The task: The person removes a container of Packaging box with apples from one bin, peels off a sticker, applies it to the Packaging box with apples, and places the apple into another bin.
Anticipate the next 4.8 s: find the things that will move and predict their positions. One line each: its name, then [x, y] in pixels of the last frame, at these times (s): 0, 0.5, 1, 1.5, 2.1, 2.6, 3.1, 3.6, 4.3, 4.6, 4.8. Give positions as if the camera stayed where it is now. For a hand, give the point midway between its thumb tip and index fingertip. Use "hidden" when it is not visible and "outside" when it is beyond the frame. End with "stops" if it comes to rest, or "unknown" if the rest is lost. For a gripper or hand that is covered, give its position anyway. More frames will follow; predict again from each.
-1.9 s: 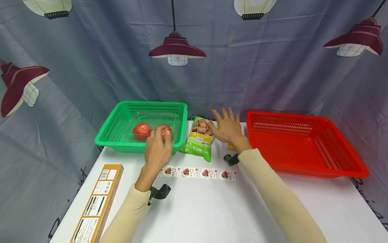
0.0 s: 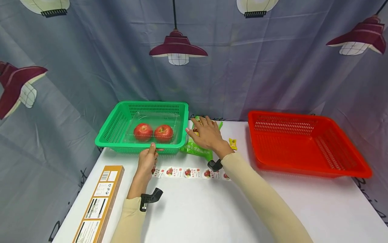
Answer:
right hand: [192, 124] [180, 127] [173, 130] [170, 130] [164, 128] [162, 126] [165, 125] [165, 124] stops

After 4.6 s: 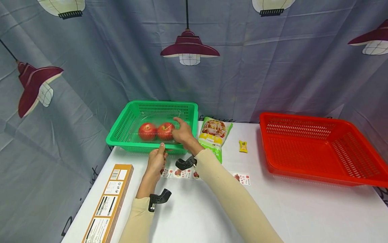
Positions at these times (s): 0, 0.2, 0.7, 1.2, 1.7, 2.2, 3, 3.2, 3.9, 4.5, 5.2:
clear plastic box with two apples: [157, 127] [156, 126] [157, 124] [161, 120] [165, 119] [174, 121] [180, 127] [184, 131] [197, 143] [200, 158] [209, 180]
right hand: [176, 123] [177, 122] [178, 119] [184, 116] [190, 115] [201, 117] [212, 124] [218, 127] [232, 142] [239, 157] [249, 181]

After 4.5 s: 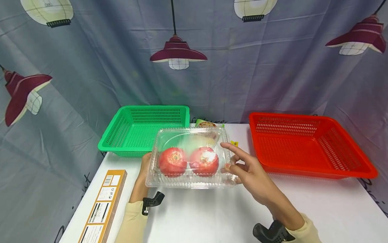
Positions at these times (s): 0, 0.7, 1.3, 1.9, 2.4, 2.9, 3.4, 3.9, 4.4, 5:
clear plastic box with two apples: [190, 157] [200, 179] [207, 197] [207, 203] [207, 204] [207, 205] [206, 205] stops
fruit label sticker: [159, 176] [159, 176] [159, 176] [159, 176] [159, 176] [159, 176] [159, 175] [160, 175] [164, 168] [186, 167]
left hand: [159, 155] [162, 152] [164, 151] [162, 153] [158, 163] [154, 168] [156, 171] [156, 173] [160, 165] [182, 162]
right hand: [228, 155] [239, 178] [244, 198] [241, 208] [241, 209] [240, 210] [240, 210] [239, 210] [238, 193] [202, 170]

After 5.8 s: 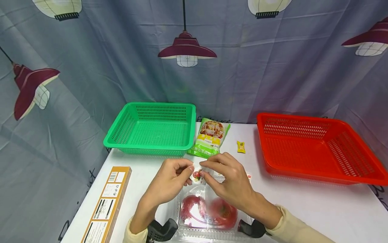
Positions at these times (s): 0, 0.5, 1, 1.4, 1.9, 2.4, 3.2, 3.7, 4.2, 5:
white backing strip of fruit stickers: [205, 173] [206, 173] [206, 175] [210, 177] [215, 176] [200, 169] [206, 169] [204, 170] stops
fruit label sticker: [198, 175] [199, 178] [198, 181] [198, 184] [201, 184] [203, 182] [207, 182] [214, 186] [223, 193] [224, 203]
left hand: [199, 171] [199, 174] [200, 174] [201, 176] [202, 176] [197, 169] [171, 159] [160, 168] [159, 171] [164, 166]
right hand: [205, 169] [204, 173] [204, 176] [205, 178] [205, 178] [209, 177] [215, 177] [222, 179] [229, 185] [231, 195]

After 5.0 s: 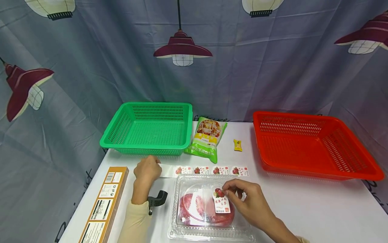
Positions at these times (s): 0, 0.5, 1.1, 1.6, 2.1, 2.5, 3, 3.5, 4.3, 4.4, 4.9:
left hand: [161, 166] [163, 166] [174, 171] [184, 186] [187, 196] stops
right hand: [228, 193] [225, 196] [224, 197] [223, 196] [223, 196] [220, 198] [219, 203] [219, 221] [228, 200] [233, 195] [260, 179]

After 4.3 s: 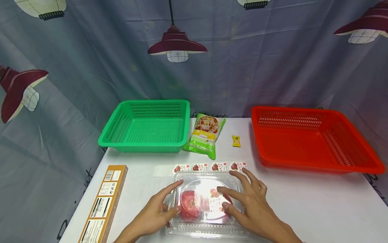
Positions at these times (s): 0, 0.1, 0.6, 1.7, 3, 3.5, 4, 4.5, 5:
clear plastic box with two apples: [207, 203] [207, 204] [208, 203] [211, 192] [225, 165] [239, 153] [255, 144] [269, 134] [280, 127]
fruit label sticker: [216, 200] [216, 200] [215, 199] [218, 187] [230, 157] [242, 147] [260, 137] [274, 126] [285, 119]
left hand: [185, 196] [185, 195] [185, 195] [186, 184] [196, 159] [207, 149] [224, 137] [237, 126] [248, 119]
right hand: [225, 196] [229, 192] [257, 175] [287, 165] [287, 169] [287, 165] [286, 163] [287, 168] [286, 167]

